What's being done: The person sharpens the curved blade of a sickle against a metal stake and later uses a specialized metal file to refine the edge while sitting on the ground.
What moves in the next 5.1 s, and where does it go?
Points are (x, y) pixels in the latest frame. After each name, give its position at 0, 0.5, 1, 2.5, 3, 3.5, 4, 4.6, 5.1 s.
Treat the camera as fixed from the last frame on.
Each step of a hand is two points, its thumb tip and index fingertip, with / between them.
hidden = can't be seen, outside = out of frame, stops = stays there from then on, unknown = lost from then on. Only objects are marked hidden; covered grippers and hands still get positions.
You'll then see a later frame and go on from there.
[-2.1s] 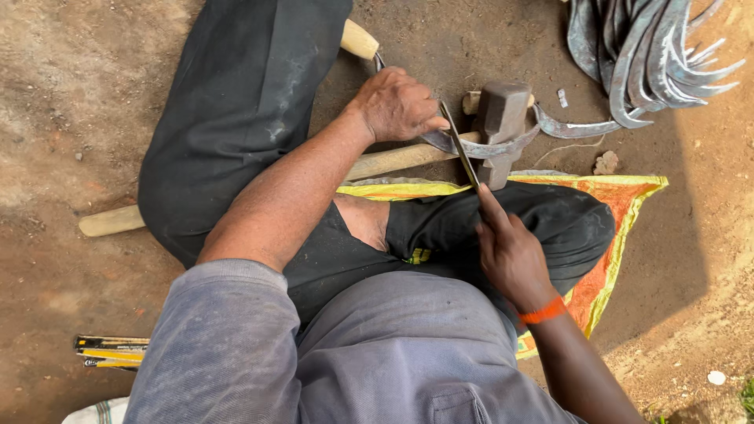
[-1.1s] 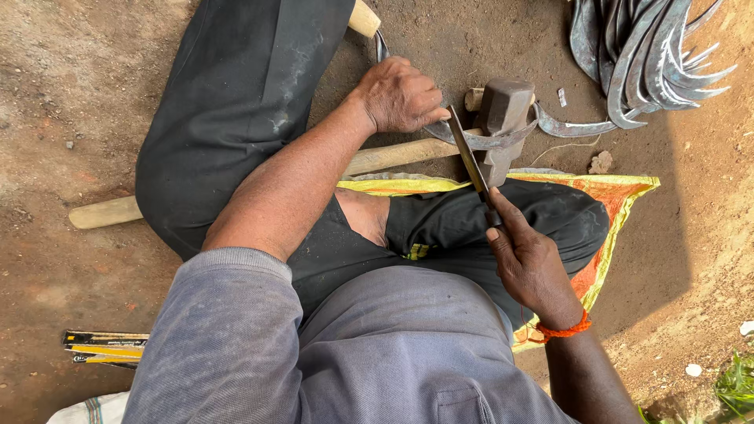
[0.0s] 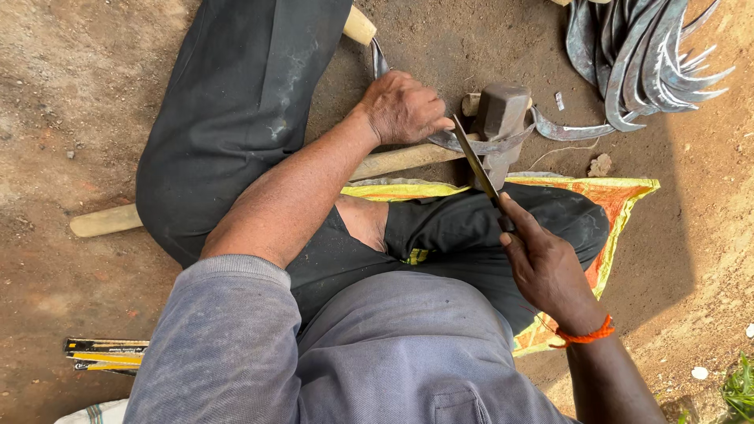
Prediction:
metal file with dark handle: (481, 173) (468, 159) (496, 132) (457, 125) (460, 120) (463, 152) (472, 172) (447, 110) (454, 119)
right hand: (502, 242)/(506, 201) (476, 216)/(480, 174) (506, 210)/(515, 168) (474, 198)/(480, 162) (469, 188)/(478, 150) (474, 213)/(479, 173) (479, 227)/(485, 186) (461, 179)/(468, 141) (471, 177)/(476, 142)

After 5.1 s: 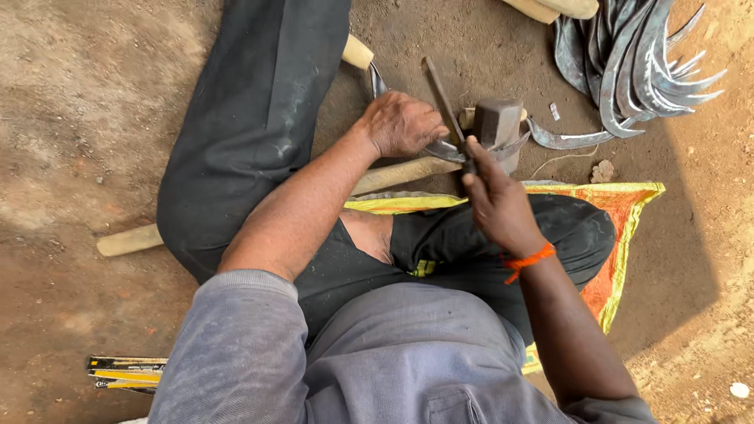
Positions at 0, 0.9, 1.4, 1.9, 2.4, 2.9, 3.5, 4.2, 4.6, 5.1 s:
metal file with dark handle: (450, 120) (450, 128) (472, 175) (454, 128) (478, 174) (473, 152) (459, 139) (444, 113) (450, 119) (455, 137)
right hand: (469, 176)/(473, 142) (462, 172)/(466, 135) (483, 233)/(487, 194) (466, 188)/(469, 148) (501, 224)/(497, 187) (486, 208)/(488, 171) (477, 201)/(480, 162) (469, 187)/(472, 152) (470, 193)/(474, 157) (469, 199)/(474, 161)

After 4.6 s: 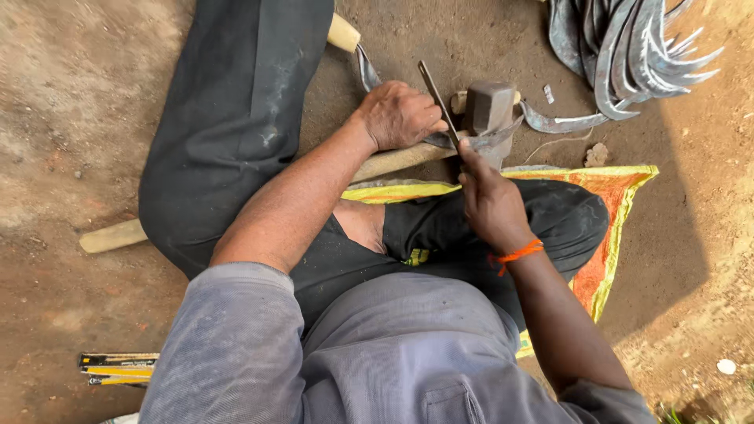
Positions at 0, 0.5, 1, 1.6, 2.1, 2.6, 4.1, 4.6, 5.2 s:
sickle with wooden handle: (438, 140) (440, 144) (438, 143) (444, 145) (465, 156) (433, 135) (431, 135) (423, 136) (432, 144)
metal file with dark handle: (448, 121) (454, 139) (466, 170) (519, 143) (504, 175) (456, 160) (454, 156) (426, 117) (438, 125)
left hand: (447, 130)/(426, 123) (447, 130)/(426, 122) (446, 132)/(427, 124) (431, 148)/(412, 110) (465, 153)/(441, 125) (429, 121)/(408, 111) (429, 123)/(406, 116) (428, 126)/(409, 118) (433, 124)/(409, 119)
right hand: (470, 195)/(473, 159) (469, 201)/(473, 163) (477, 222)/(478, 183) (509, 224)/(538, 180) (503, 251)/(525, 206) (479, 227)/(481, 184) (464, 210)/(463, 172) (453, 184)/(453, 148) (456, 184)/(456, 146)

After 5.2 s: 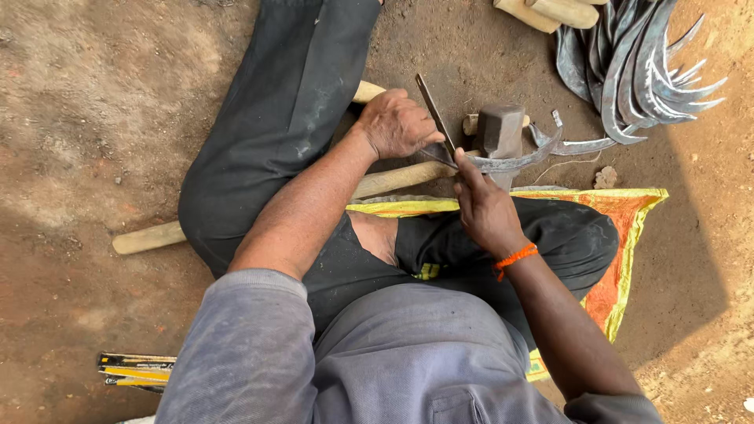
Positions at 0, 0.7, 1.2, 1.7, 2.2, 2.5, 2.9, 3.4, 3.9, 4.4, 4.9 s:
metal file with dark handle: (445, 134) (450, 143) (447, 138) (453, 145) (458, 164) (449, 127) (444, 127) (455, 155) (477, 174) (473, 173) (452, 137)
right hand: (461, 191)/(462, 154) (469, 209)/(470, 173) (467, 196)/(470, 161) (466, 202)/(468, 163) (472, 217)/(475, 179) (462, 194)/(468, 156) (461, 194)/(464, 159) (465, 211)/(471, 171) (497, 230)/(497, 193) (484, 229)/(484, 189) (474, 208)/(476, 173)

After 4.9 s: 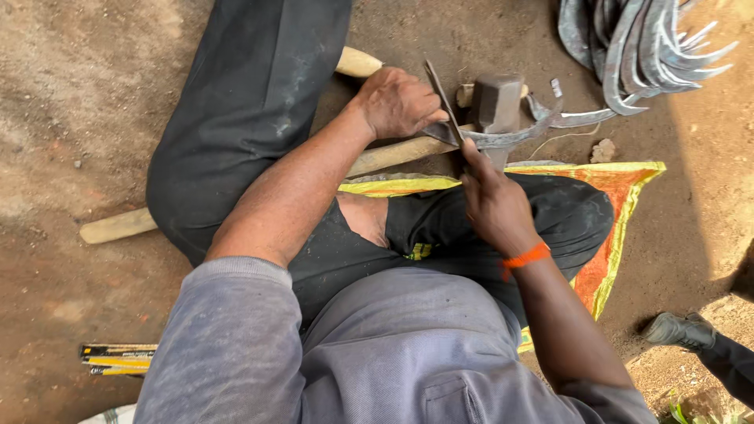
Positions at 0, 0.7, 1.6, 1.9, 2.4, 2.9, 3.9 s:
metal file with dark handle: (451, 118) (470, 164) (452, 128) (484, 123) (447, 114) (453, 138) (458, 142)
right hand: (474, 193)/(477, 156) (474, 216)/(479, 177) (468, 201)/(474, 163) (496, 197)/(503, 159) (463, 176)/(465, 136) (467, 201)/(472, 160) (470, 206)/(474, 170)

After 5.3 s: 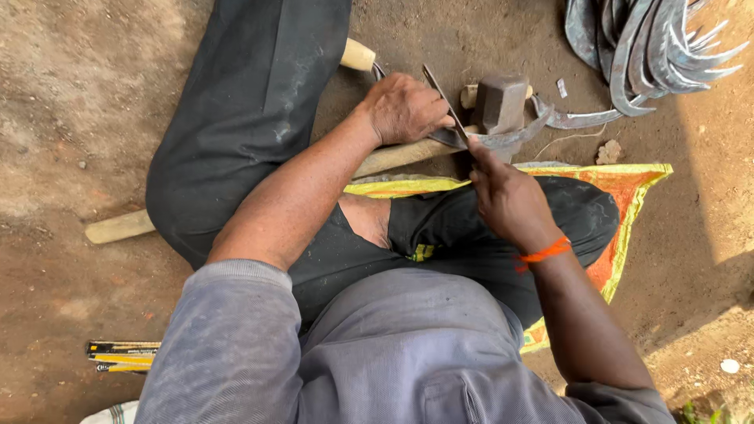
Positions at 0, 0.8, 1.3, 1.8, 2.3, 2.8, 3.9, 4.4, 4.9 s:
metal file with dark handle: (456, 120) (461, 125) (453, 111) (462, 137) (474, 166) (467, 148) (489, 102) (485, 169) (481, 167)
right hand: (477, 187)/(476, 155) (481, 193)/(481, 155) (472, 181)/(477, 142) (476, 200)/(480, 159) (486, 220)/(489, 181) (483, 213)/(486, 176) (507, 186)/(511, 147) (512, 237)/(514, 199) (494, 221)/(495, 180)

